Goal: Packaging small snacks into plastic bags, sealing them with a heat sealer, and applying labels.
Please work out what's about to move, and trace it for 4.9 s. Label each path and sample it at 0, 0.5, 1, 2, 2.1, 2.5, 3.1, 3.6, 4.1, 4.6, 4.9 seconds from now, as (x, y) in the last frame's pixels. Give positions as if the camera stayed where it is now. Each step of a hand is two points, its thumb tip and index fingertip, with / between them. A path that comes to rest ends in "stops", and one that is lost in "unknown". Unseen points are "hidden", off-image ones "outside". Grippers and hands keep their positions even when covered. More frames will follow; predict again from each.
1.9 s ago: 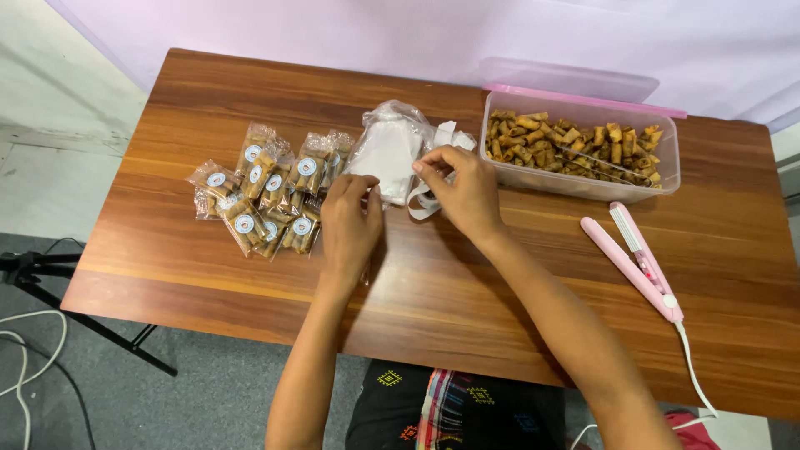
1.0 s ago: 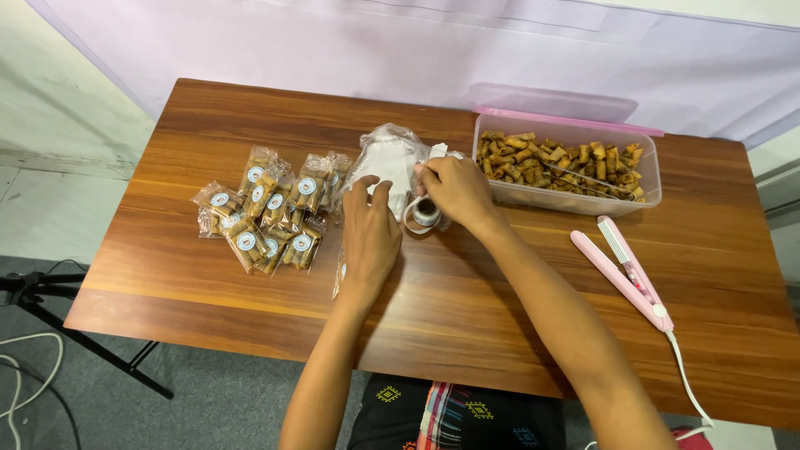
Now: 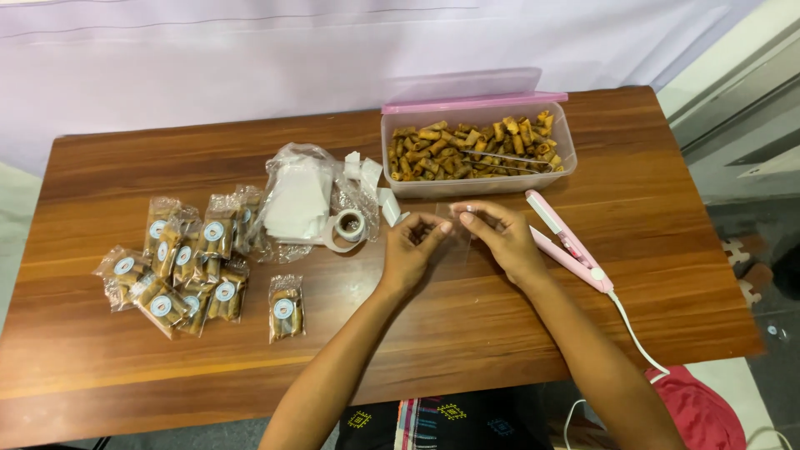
left hand: (455, 223)/(449, 218) (454, 224)/(452, 222) (449, 222)/(443, 216) (448, 226)/(424, 196) (447, 224)/(421, 199) (445, 223)/(435, 217) stops
right hand: (459, 212)/(454, 200) (450, 222)/(455, 217) (448, 225)/(458, 220) (451, 223)/(455, 209) (451, 222)/(457, 209) (453, 223)/(457, 209) (478, 214)/(467, 214) (480, 218)/(467, 222) (475, 227)/(472, 219) (473, 231)/(480, 217) (474, 227)/(467, 222)

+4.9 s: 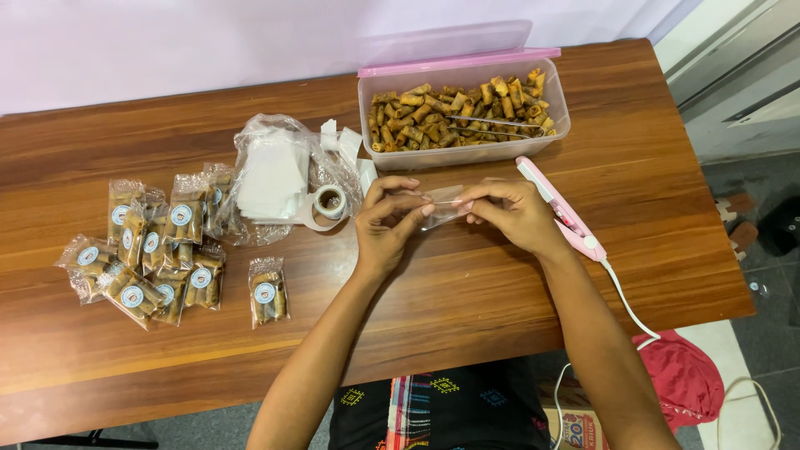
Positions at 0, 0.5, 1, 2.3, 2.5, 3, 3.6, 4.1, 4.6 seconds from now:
right hand: (465, 205)/(456, 200) (459, 216)/(440, 196) (445, 221)/(432, 196) (438, 218)/(429, 197) (440, 219)/(430, 202) (448, 206)/(430, 201) (444, 214)/(427, 199) (440, 216)/(428, 187) (440, 215)/(429, 186)

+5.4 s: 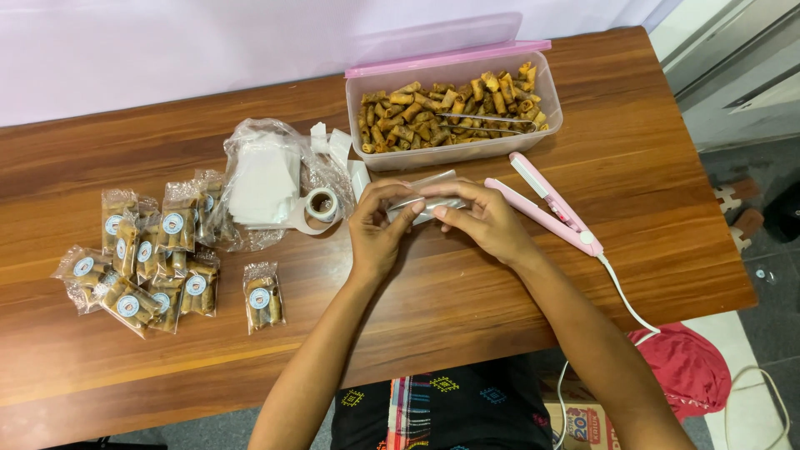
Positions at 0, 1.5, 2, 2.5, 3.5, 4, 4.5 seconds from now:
left hand: (422, 203)/(410, 189) (422, 203)/(415, 191) (432, 211)/(422, 197) (417, 200)/(412, 193) (417, 204)/(415, 197) (417, 205)/(415, 200) (405, 196)/(400, 191)
right hand: (431, 211)/(420, 190) (433, 214)/(423, 189) (432, 211)/(423, 197) (431, 214)/(425, 197) (431, 218)/(421, 200) (433, 212)/(427, 187) (440, 208)/(434, 181)

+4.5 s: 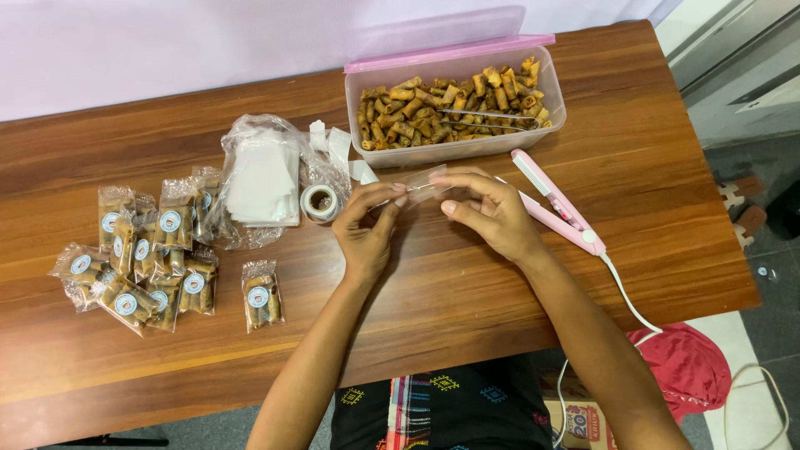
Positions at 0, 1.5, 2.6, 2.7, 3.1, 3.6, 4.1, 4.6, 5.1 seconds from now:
small clear plastic bag: (420, 188) (406, 175) (403, 173) stops
metal tongs: (488, 119) (488, 119) (461, 114) (455, 113) (467, 110) (462, 100) (473, 99) (472, 95) (487, 93)
left hand: (406, 195)/(401, 190) (393, 184)/(389, 178) (391, 181)/(388, 175) (391, 180)/(386, 175) stops
right hand: (441, 208)/(435, 179) (509, 128)/(533, 110) (486, 129)/(486, 115) (478, 128)/(478, 113) (485, 121)/(495, 97) (475, 91)/(483, 85) (484, 105)/(495, 86) (480, 101)/(488, 87) (511, 95)/(522, 75)

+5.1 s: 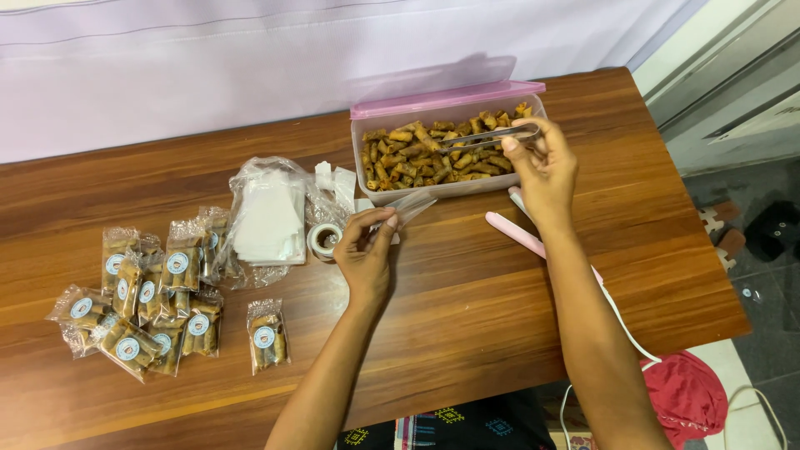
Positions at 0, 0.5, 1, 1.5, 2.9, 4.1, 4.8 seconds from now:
small clear plastic bag: (408, 209) (417, 217) (424, 223) (426, 228) (412, 231) (399, 225) (403, 214)
metal tongs: (488, 138) (522, 176) (520, 185) (519, 191) (478, 201) (442, 212) (453, 199)
small fried snack roll: (429, 141) (462, 211) (465, 222) (470, 232) (409, 232) (386, 241) (388, 229)
left hand: (393, 217)/(389, 213) (401, 221)/(393, 217) (409, 228)/(401, 223) (416, 233)/(407, 227) (406, 225)/(393, 205) (371, 237)/(376, 189) (385, 221)/(373, 199)
right hand: (510, 139)/(520, 121) (546, 160)/(541, 146) (545, 166)/(535, 156) (541, 169)/(531, 161) (501, 201)/(503, 176) (470, 202)/(470, 181) (479, 198)/(483, 173)

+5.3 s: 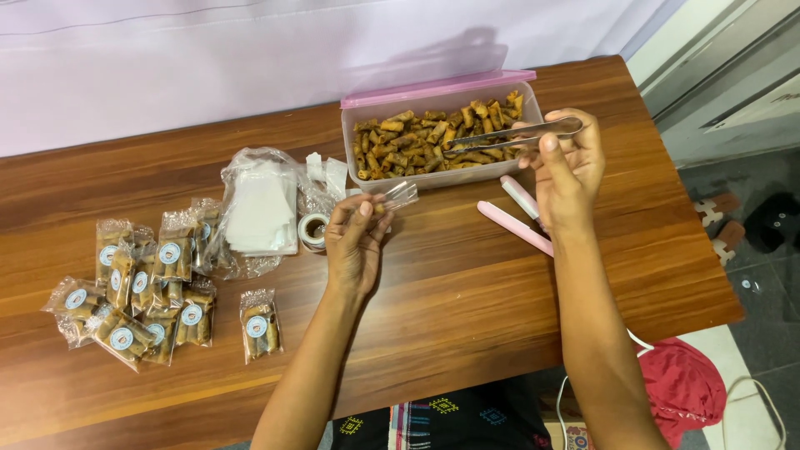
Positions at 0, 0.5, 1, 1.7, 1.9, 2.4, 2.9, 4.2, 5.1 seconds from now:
small clear plastic bag: (391, 200) (409, 205) stops
metal tongs: (512, 136) (562, 111) (550, 119) (564, 117) (550, 124) (545, 128) (534, 130) (490, 170) (459, 177)
small fried snack roll: (380, 209) (387, 211) (395, 213) (395, 213) (395, 214) (394, 216) (394, 217) (390, 210) hidden
small fried snack roll: hidden hidden hidden hidden hidden hidden (481, 134) (424, 196) (396, 203)
left hand: (367, 205)/(366, 196) (385, 206)/(375, 201) (386, 207)/(376, 203) (387, 205)/(377, 202) (387, 207)/(376, 204) (385, 206)/(372, 203) (386, 204)/(375, 201) (381, 201)/(376, 193) (391, 207)/(382, 197)
right hand: (548, 137)/(556, 117) (580, 114)/(600, 105) (560, 123)/(577, 114) (580, 119)/(593, 99) (574, 125)/(579, 113) (569, 129)/(575, 112) (546, 134)/(551, 116) (520, 155)/(516, 141) (487, 165)/(483, 147)

